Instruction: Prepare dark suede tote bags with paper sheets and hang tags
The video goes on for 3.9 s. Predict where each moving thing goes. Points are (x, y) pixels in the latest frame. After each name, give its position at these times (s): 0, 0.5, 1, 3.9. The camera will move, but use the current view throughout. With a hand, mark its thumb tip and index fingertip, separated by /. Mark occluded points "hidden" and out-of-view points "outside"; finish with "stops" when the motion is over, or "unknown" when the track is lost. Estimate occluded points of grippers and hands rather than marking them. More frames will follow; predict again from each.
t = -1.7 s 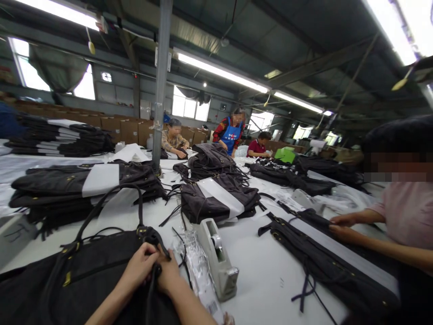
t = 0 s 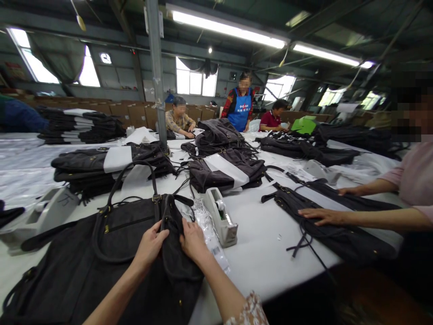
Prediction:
dark suede tote bag: (112, 264) (114, 268) (112, 258) (117, 226)
left hand: (170, 230)/(169, 219) (161, 224)/(165, 219) (166, 221)/(163, 211) unknown
right hand: (183, 235)/(183, 220) (206, 217)/(203, 205) (171, 205)/(167, 202) (58, 241)/(75, 230)

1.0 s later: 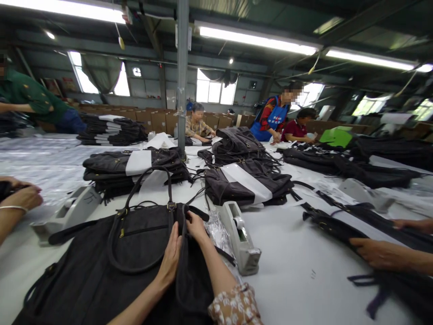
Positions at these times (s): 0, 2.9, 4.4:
dark suede tote bag: (122, 269) (130, 233) (131, 239)
right hand: (185, 217)/(181, 212) (76, 241)/(92, 230) (89, 231)/(100, 226)

